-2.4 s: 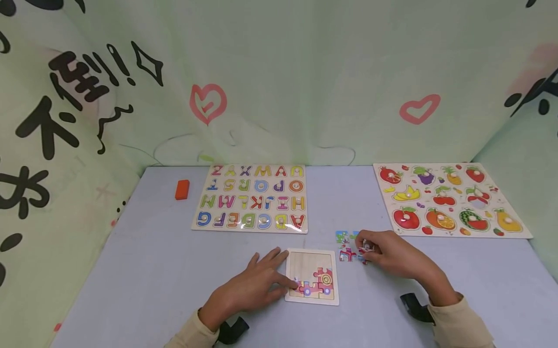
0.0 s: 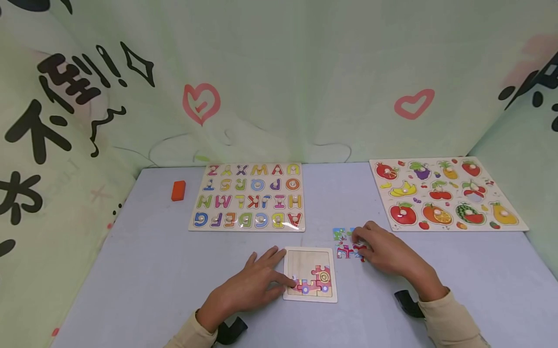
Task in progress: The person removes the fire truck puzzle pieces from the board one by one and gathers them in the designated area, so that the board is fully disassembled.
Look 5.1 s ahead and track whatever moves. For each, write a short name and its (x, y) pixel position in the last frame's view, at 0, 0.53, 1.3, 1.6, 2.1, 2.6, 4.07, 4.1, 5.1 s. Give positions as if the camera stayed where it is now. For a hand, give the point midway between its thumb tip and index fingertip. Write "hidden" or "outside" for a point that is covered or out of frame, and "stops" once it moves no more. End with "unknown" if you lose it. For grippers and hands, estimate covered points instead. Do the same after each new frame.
red puzzle piece with yellow hose coil: (323, 275) (323, 275) (323, 275) (323, 275) (323, 275) (323, 275) (322, 274) (322, 274) (388, 242)
right hand: (360, 247) (361, 246) (361, 251) (361, 252) (342, 256) (323, 274) (324, 270) (324, 270) (390, 243)

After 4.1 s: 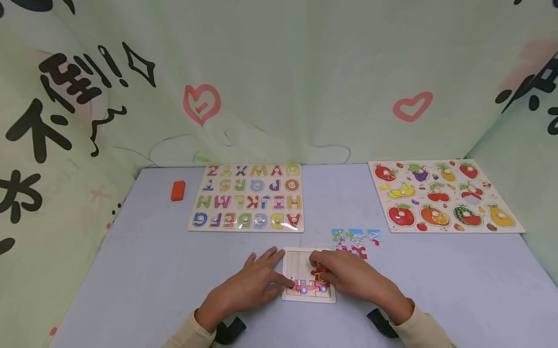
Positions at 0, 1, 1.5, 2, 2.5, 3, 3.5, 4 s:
red puzzle piece with yellow hose coil: (321, 275) (386, 243) (379, 253) stops
right hand: (322, 270) (388, 244) (379, 253) stops

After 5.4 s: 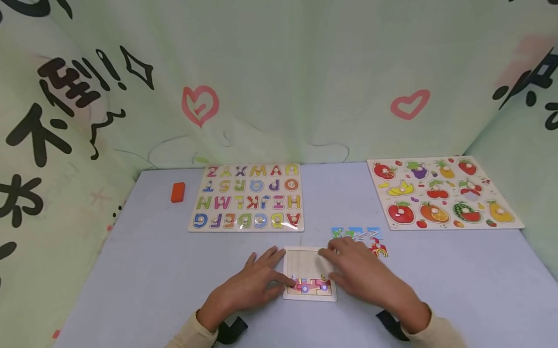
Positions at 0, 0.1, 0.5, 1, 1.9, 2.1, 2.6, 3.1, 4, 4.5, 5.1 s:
fire truck front corner puzzle piece: (294, 285) (294, 285) (292, 284) (291, 283) (293, 283) (293, 283) (293, 283) (314, 259) (346, 266) stops
left hand: (296, 286) (296, 286) (292, 287) (291, 290) (287, 294) stops
right hand: (330, 263) (315, 273) (302, 287) (301, 288) (300, 279) (299, 279) (298, 282) (317, 261) (347, 263) stops

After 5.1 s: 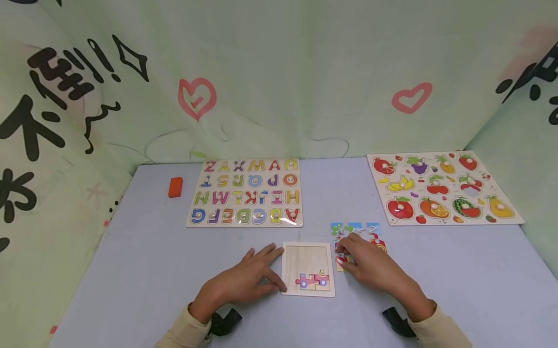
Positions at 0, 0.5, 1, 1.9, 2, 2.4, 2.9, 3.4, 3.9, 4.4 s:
fire truck edge puzzle piece with wheel: (304, 282) (304, 282) (304, 282) (304, 282) (303, 283) (304, 284) (304, 284) (303, 284) (336, 265) (361, 267)
right hand: (344, 258) (344, 257) (345, 258) (311, 278) (312, 280) (311, 283) (309, 282) (309, 281) (340, 265) (366, 263)

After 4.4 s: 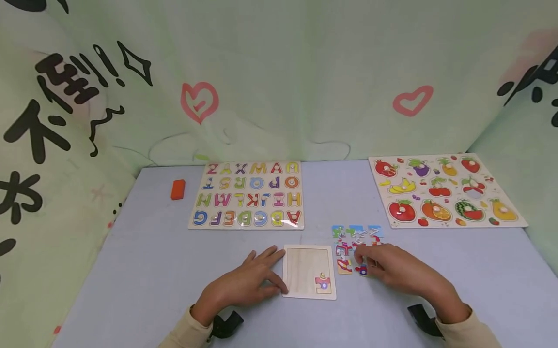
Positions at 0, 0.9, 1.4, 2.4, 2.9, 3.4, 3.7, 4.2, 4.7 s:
right hand: (367, 265) (361, 266) (360, 266) (360, 264) (360, 262) (334, 274) (327, 283) stops

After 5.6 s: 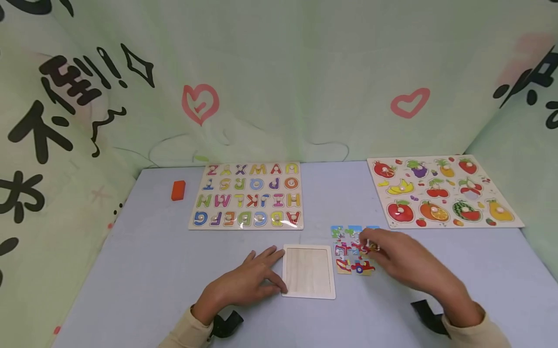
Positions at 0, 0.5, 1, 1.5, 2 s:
fire truck rear wheel corner puzzle piece: (371, 246) (386, 260) (383, 263) stops
right hand: (364, 253) (381, 265) stops

